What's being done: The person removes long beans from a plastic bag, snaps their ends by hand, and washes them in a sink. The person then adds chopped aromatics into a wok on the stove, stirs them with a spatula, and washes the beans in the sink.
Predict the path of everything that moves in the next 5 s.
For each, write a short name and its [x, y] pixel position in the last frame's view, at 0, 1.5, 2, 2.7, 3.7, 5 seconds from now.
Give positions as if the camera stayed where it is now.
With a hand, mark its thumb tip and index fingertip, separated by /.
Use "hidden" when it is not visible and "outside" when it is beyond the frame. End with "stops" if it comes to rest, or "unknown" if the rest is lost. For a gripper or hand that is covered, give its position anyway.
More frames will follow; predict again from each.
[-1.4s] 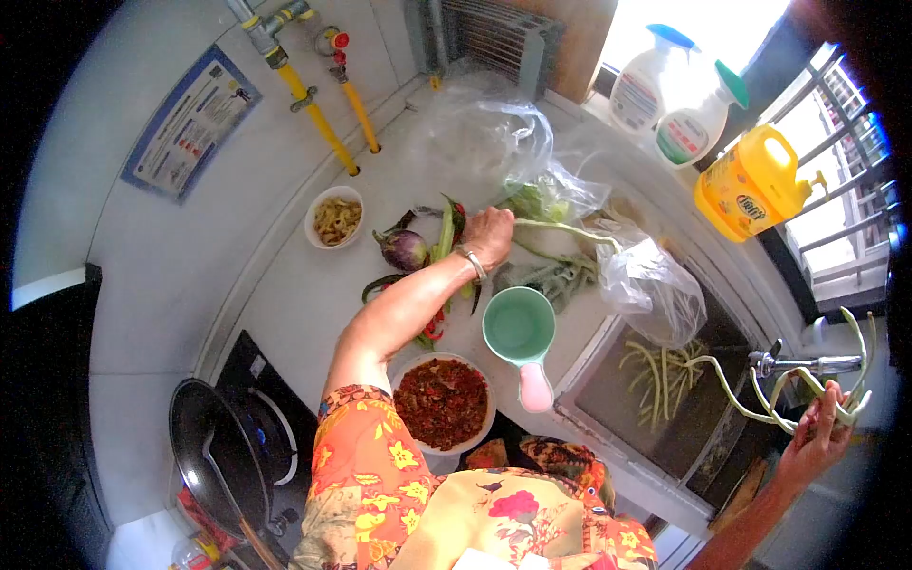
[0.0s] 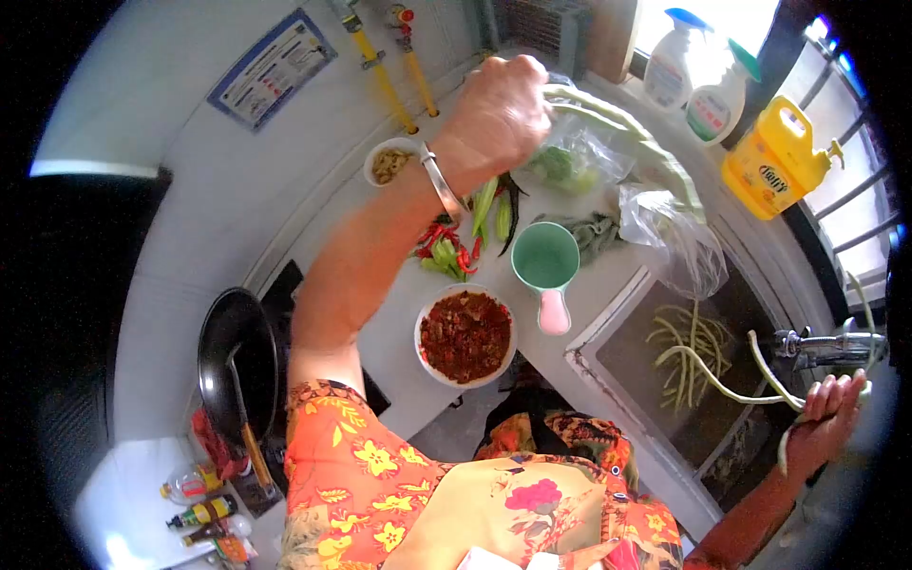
bunch of long green beans: [805, 392] [779, 413] [782, 434] [780, 441] [778, 447] [791, 452]
left hand: [551, 99]/[536, 98] [720, 435]/[714, 462] [722, 436]/[710, 453] [736, 430]/[736, 446] [737, 442]/[719, 453] [760, 317]/[753, 327]
right hand: [857, 382]/[841, 398] [784, 398]/[780, 403] [783, 424]/[780, 428] [781, 432]/[774, 435] [782, 437]/[773, 440] [790, 457]/[783, 454]

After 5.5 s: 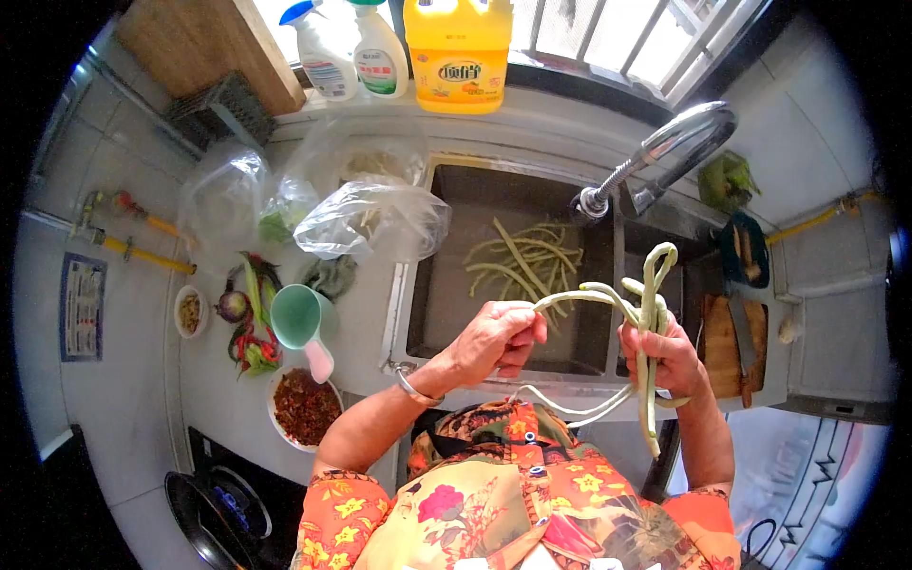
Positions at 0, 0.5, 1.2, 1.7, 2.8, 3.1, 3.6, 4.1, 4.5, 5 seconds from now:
bunch of long green beans: [644, 325] [629, 327] [626, 315] [590, 312] [574, 298] [574, 289] [594, 278] [575, 293] [553, 305] [564, 307]
left hand: [532, 313]/[538, 340] [512, 281]/[507, 300] [532, 271]/[540, 284] [533, 297]/[528, 315] [527, 288]/[523, 316] [518, 282]/[521, 308] [472, 281]/[470, 310] [465, 288]/[468, 309] [513, 262]/[497, 298] [507, 325]/[484, 343]
right hand: [644, 336]/[635, 341] [622, 349]/[616, 343] [612, 331]/[623, 345] [583, 341]/[592, 329] [606, 331]/[602, 311] [599, 317]/[600, 301] [604, 304]/[617, 296] [603, 318]/[603, 302] [587, 318]/[587, 311] [582, 314]/[584, 307]

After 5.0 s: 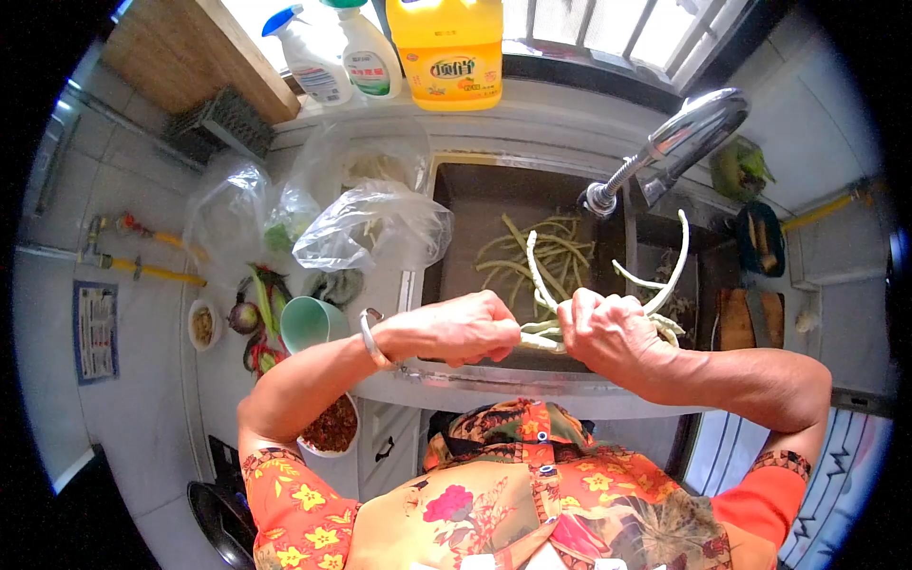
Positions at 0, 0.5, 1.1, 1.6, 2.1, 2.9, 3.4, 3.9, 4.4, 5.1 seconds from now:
bunch of long green beans: [570, 316] [547, 315] [545, 324] [556, 374] [555, 369] [578, 337] [703, 324] [719, 354] [710, 364] [694, 385]
left hand: [511, 338]/[488, 357] [486, 315]/[469, 340] [439, 255]/[438, 275] [460, 292]/[431, 318] [451, 335]/[418, 346] [438, 280]/[426, 306] [446, 299]/[452, 315] [481, 309]/[482, 329] [575, 363]/[575, 378] [553, 327]/[550, 338]
right hand: [591, 320]/[592, 314] [582, 327]/[583, 322] [581, 335]/[582, 331] [574, 368]/[571, 363] [581, 360]/[578, 350] [591, 360]/[593, 349] [749, 279]/[721, 291] [758, 328]/[743, 334] [746, 340]/[731, 348] [741, 352]/[728, 364]

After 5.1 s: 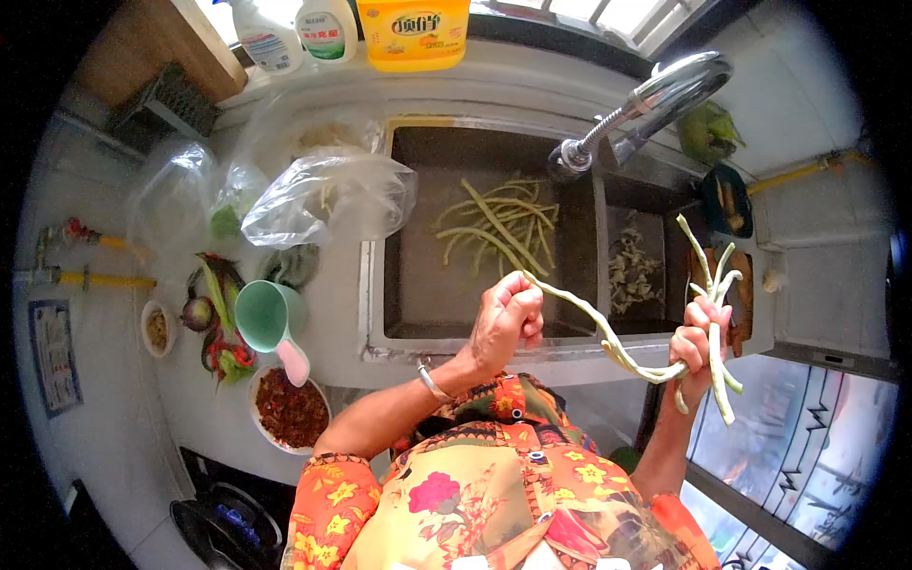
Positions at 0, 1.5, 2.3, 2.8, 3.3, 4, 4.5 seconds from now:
bunch of long green beans: [691, 342] [696, 291] [629, 282] [617, 274] [601, 270] [591, 265] [586, 268]
left hand: [538, 289]/[535, 302] [498, 294]/[478, 313] [584, 329]/[588, 351] [554, 341]/[568, 372] [528, 329]/[561, 368] [527, 355]/[540, 357] [517, 320]/[537, 351]
right hand: [730, 308]/[720, 320] [729, 266]/[715, 277] [650, 256]/[636, 262] [613, 242]/[613, 251] [601, 244]/[594, 252] [598, 248]/[595, 254] [585, 248]/[586, 251]

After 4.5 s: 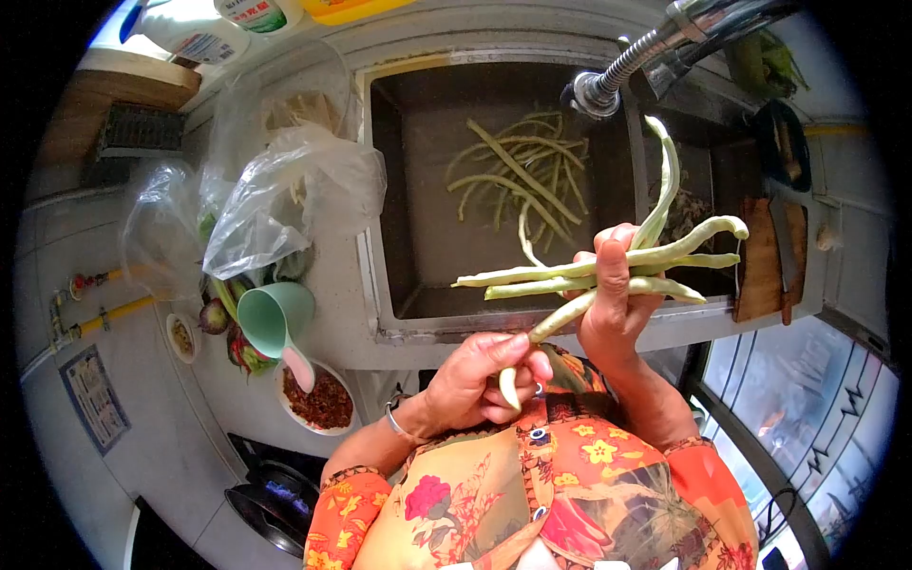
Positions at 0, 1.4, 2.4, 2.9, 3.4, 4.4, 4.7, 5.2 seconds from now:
bunch of long green beans: [610, 268] [589, 288] [557, 293] [550, 260] [522, 250] [523, 239] [573, 236] [707, 267]
translucent plastic bag: [294, 195] [294, 195] [294, 195] [294, 195] [294, 195] [294, 195] [294, 195] [258, 153]
left hand: [518, 335]/[542, 374] [459, 319]/[477, 303] [486, 331]/[503, 351] [419, 298]/[448, 316] [487, 291]/[489, 330] [434, 280]/[428, 289] [286, 223]/[302, 224] [263, 116]/[269, 105]
right hand: [608, 243]/[611, 241] [574, 278]/[567, 272] [513, 302]/[514, 295] [523, 298]/[524, 294] [495, 331]/[509, 297] [502, 276]/[509, 291] [544, 251]/[557, 279] [718, 237]/[698, 239]

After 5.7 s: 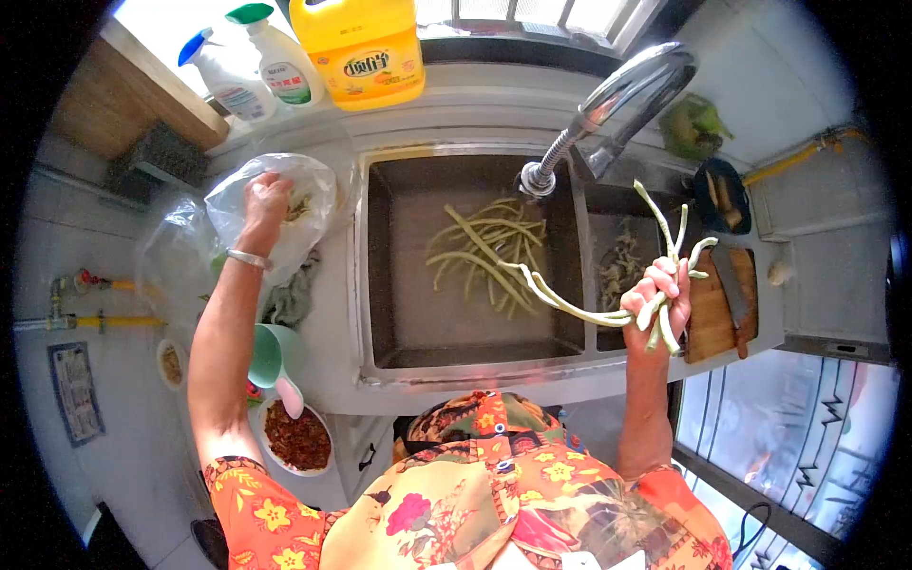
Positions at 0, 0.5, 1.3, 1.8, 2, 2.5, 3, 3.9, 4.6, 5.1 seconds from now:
bunch of long green beans: [656, 292] [643, 297] [622, 296] [611, 287] [608, 283] [593, 286] [595, 291] [547, 290] [534, 293] [501, 289]
translucent plastic bag: [274, 211] [282, 228] stops
left hand: [287, 178]/[291, 176] [337, 246]/[343, 226] [400, 285]/[405, 307] [264, 220]/[256, 225] [262, 217]/[251, 206] [466, 291]/[474, 271] [530, 276]/[533, 269] [466, 221]/[460, 225] [443, 227]/[445, 231] [423, 226]/[420, 230]
right hand: [686, 263]/[676, 278] [673, 270]/[663, 286] [654, 264]/[648, 280] [641, 257]/[630, 272] [638, 257]/[628, 271] [625, 258]/[614, 270] [614, 259]/[602, 271] [576, 267]/[550, 270] [563, 274]/[531, 276] [529, 270]/[506, 274]

